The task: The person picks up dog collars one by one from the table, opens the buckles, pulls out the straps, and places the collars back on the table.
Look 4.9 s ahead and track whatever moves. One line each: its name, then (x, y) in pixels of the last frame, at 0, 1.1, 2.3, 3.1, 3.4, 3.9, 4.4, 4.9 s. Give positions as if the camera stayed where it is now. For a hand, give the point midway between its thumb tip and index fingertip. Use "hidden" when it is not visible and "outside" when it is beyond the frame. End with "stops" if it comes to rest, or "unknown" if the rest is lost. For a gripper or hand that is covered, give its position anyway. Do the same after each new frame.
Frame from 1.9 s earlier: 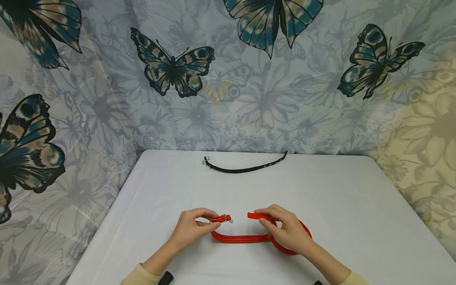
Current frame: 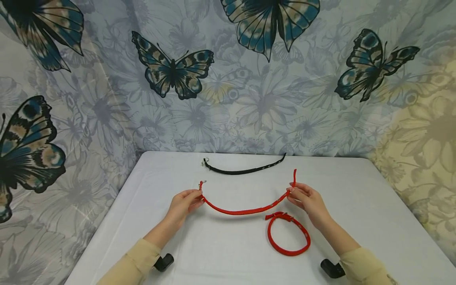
red dog collar: (246, 211) (247, 188) (246, 183) stops
left hand: (208, 193) (208, 178) (209, 177) (208, 177) (207, 179) (216, 189) (234, 204) (258, 227)
right hand: (298, 186) (296, 177) (294, 176) (295, 176) (296, 179) (295, 189) (302, 204) (312, 222)

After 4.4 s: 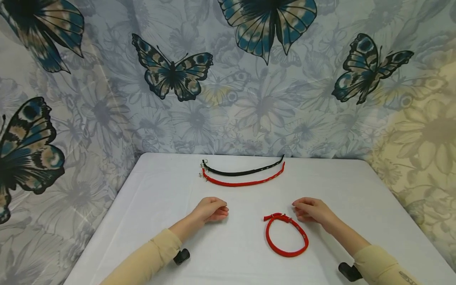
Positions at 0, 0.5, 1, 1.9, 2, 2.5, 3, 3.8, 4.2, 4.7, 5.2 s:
red dog collar: (286, 234) (286, 234) (286, 234) (286, 235) (286, 236) (281, 236) (273, 237) (265, 235) (259, 232) (252, 231) (249, 234)
left hand: (233, 205) (257, 228) (268, 240) (275, 243) (275, 243) (270, 243) (264, 238) (254, 241) (248, 239) (240, 239) (236, 240)
right hand: (300, 205) (310, 223) (315, 232) (311, 236) (310, 236) (304, 240) (296, 241) (286, 239) (278, 241) (272, 239) (269, 241)

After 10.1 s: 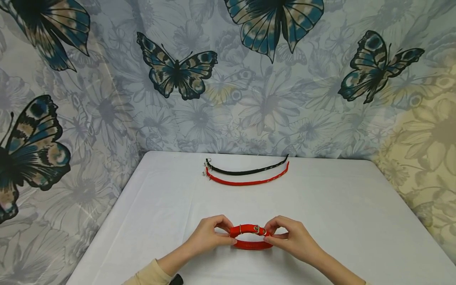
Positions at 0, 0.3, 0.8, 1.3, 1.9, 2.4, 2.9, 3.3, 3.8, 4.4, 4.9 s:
left hand: (241, 237) (244, 234) (244, 234) (244, 233) (245, 230) stops
right hand: (271, 237) (271, 237) (270, 236) (263, 230) (261, 230) (259, 229) (253, 231) (252, 231) (251, 230) (253, 228) (254, 225)

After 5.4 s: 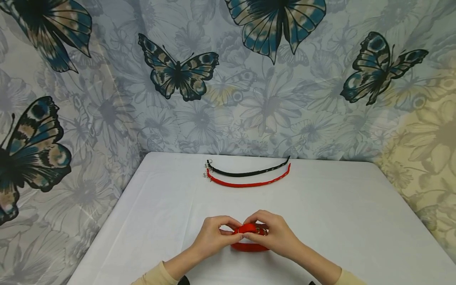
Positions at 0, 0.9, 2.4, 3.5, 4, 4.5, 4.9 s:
right hand: (250, 232) (250, 230) (256, 231) (256, 221) (254, 223) (251, 226) (250, 226)

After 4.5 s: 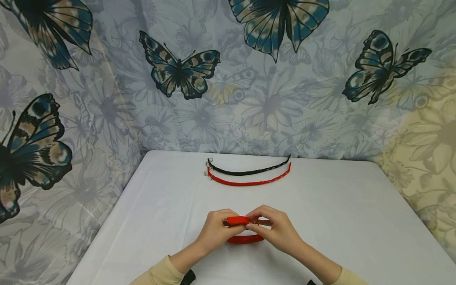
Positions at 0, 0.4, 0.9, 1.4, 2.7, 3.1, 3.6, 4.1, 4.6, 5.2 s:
left hand: (253, 226) (250, 227) (250, 227) (245, 227) (241, 226) (239, 226) stops

